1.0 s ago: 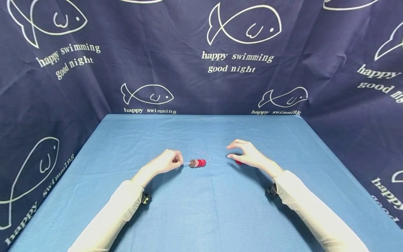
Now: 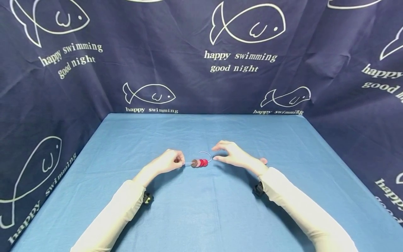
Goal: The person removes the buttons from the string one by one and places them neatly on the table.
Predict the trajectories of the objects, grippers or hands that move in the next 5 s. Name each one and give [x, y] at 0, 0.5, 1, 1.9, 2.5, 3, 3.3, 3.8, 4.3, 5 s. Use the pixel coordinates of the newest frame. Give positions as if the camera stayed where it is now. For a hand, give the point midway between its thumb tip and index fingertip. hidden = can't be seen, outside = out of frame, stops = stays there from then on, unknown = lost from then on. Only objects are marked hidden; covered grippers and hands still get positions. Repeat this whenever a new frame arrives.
right hand: [217, 155] [211, 156] [209, 159] [207, 164] [206, 166] [206, 167] [207, 167] [210, 166] [212, 166] [214, 165]

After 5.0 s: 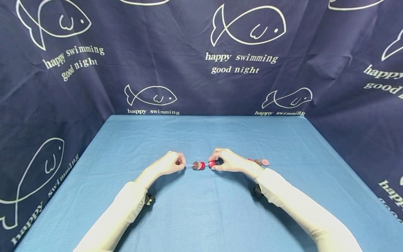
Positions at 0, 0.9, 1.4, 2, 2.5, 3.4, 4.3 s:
red button: [212, 165] [214, 164] [216, 163] [218, 163] [221, 163] [224, 163] [227, 163]
right hand: [215, 166] [217, 165] [219, 165] [221, 165] [224, 165] [226, 165] [229, 165]

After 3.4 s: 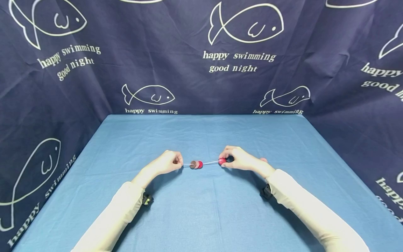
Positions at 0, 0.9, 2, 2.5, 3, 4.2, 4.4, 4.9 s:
red button: [222, 162] [225, 162] [228, 162] [230, 161] [232, 162] [238, 161] [239, 160] [243, 160]
right hand: [225, 164] [227, 164] [230, 162] [233, 163] [234, 163] [240, 161] [242, 161] [246, 161]

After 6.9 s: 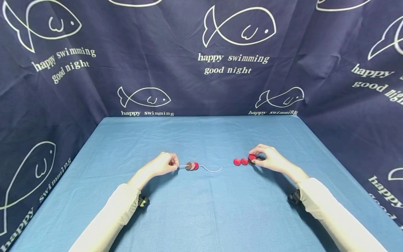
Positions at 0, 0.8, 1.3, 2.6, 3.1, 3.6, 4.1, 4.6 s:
red button: [252, 157] [258, 158] [260, 158] [266, 159] [266, 161] [266, 160] [266, 161] hidden
right hand: [256, 158] [262, 158] [264, 158] [270, 159] [271, 161] [270, 161] [270, 161] [265, 154]

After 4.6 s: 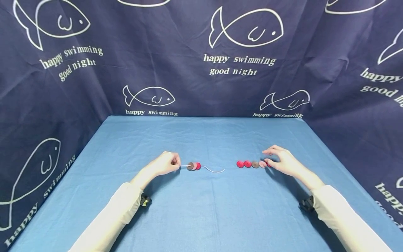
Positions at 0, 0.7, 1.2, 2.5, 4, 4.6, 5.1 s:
right hand: [269, 157] [244, 154] [231, 154] [206, 159] [197, 169] stops

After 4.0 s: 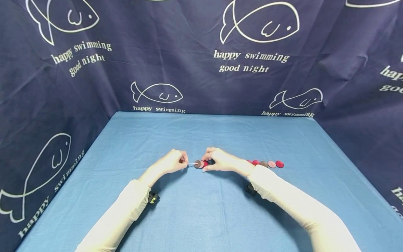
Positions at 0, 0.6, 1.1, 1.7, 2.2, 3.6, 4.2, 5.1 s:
red button: [205, 164] [205, 164] [206, 164] [207, 164] [211, 164] [219, 163] stops
right hand: [206, 168] [206, 168] [206, 168] [209, 166] [212, 166] [221, 166] stops

